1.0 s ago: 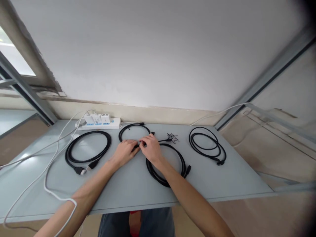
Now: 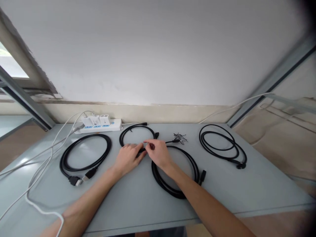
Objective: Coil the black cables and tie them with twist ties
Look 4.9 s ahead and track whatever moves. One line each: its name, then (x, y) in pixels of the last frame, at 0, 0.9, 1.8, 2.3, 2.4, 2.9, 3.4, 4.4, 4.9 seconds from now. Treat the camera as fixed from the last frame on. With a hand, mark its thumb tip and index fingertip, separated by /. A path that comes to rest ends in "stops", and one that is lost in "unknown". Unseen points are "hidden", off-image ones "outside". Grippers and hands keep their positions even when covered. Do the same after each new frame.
left hand: (145, 151)/(142, 151) (148, 152)/(146, 153) (144, 146)/(146, 142) (139, 141)/(141, 139) (139, 141)/(140, 139) (139, 142)/(139, 142) (140, 144)/(141, 144) (140, 145)/(142, 143) (143, 148)/(143, 148)
right hand: (148, 145)/(142, 143) (149, 139)/(150, 141) (150, 143)/(146, 142) (147, 142)/(139, 136) (146, 143)/(139, 135) (145, 141)/(140, 134) (142, 141)/(139, 135) (145, 144)/(142, 140) (145, 143)/(144, 145)

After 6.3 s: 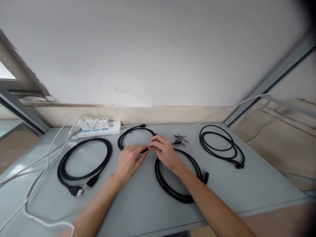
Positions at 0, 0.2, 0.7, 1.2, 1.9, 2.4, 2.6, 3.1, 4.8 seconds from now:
right hand: (150, 146)/(146, 149) (149, 147)/(147, 150) (148, 150)/(144, 150) (150, 146)/(144, 149) (149, 150)/(148, 154) (151, 150)/(154, 153) (154, 153)/(157, 158) (148, 149)/(153, 159) (150, 151)/(151, 154)

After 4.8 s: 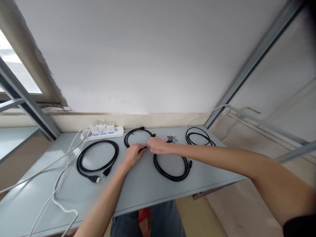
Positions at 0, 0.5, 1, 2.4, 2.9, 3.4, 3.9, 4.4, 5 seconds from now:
small coiled black cable: (138, 139) (137, 138) (137, 139) (139, 138) (148, 144) (144, 139) (138, 146) (143, 140) (143, 140)
thick coiled black cable: (171, 163) (171, 163) (171, 163) (171, 163) (171, 163) (171, 163) (171, 163) (174, 158) (180, 156)
black twist tie: (147, 147) (145, 146) (143, 148) (148, 145) (160, 147) hidden hidden hidden hidden
left hand: (145, 149)/(147, 148) (144, 148)/(146, 148) (144, 149)/(144, 150) (145, 148)/(146, 143) (152, 154)/(145, 157) (152, 148)/(146, 153) (149, 155)/(145, 157) (152, 170)/(164, 162) (165, 158)/(167, 157)
right hand: (149, 148)/(151, 150) (146, 147)/(147, 146) (149, 147)/(147, 149) (149, 142)/(150, 144) (170, 141)/(167, 145) (181, 148)/(174, 149) (170, 166)/(166, 157) (168, 172)/(167, 171) (175, 171)/(174, 162)

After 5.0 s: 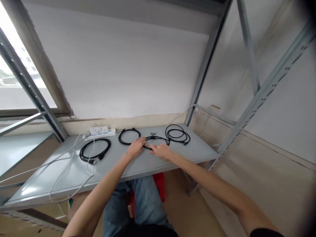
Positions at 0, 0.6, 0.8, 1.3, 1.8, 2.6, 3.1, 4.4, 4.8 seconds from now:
thick coiled black cable: (156, 144) (149, 117) (141, 123) (131, 134) (127, 133) (127, 138) (126, 140) stops
left hand: (143, 145)/(146, 146) (141, 114)/(142, 118) (134, 116)/(131, 123) (122, 127)/(120, 131) (122, 137)/(118, 140) (134, 142)/(131, 145) (134, 145)/(130, 148) stops
right hand: (149, 152)/(150, 147) (149, 108)/(152, 113) (146, 110)/(148, 116) (139, 124)/(143, 130) (140, 129)/(140, 135) (149, 130)/(147, 128) (149, 136)/(150, 136) (136, 134)/(138, 138) (136, 133)/(137, 138)

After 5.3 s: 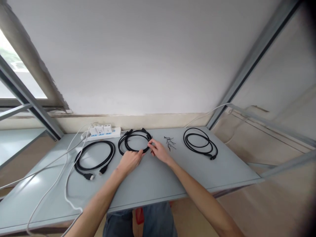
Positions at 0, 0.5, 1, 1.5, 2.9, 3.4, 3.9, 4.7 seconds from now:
black twist tie: (148, 145) (144, 146) (144, 146) (143, 147) stops
left hand: (143, 155)/(139, 155) (139, 151)/(135, 153) (138, 150)/(135, 153) (139, 151)/(136, 155) (141, 150)/(143, 147) (143, 152)/(145, 150) (142, 152)/(144, 150) (141, 153)/(142, 152)
right hand: (147, 144)/(149, 147) (145, 149)/(142, 146) (145, 148)/(141, 143) (146, 149)/(140, 144) (143, 150)/(143, 147) (143, 150)/(142, 150) stops

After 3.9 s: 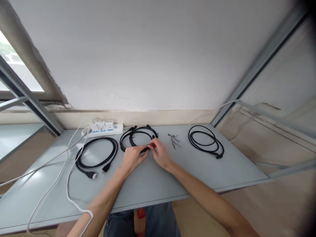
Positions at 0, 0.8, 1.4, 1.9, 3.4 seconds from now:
left hand: (146, 151)/(147, 148) (145, 151)/(145, 150) stops

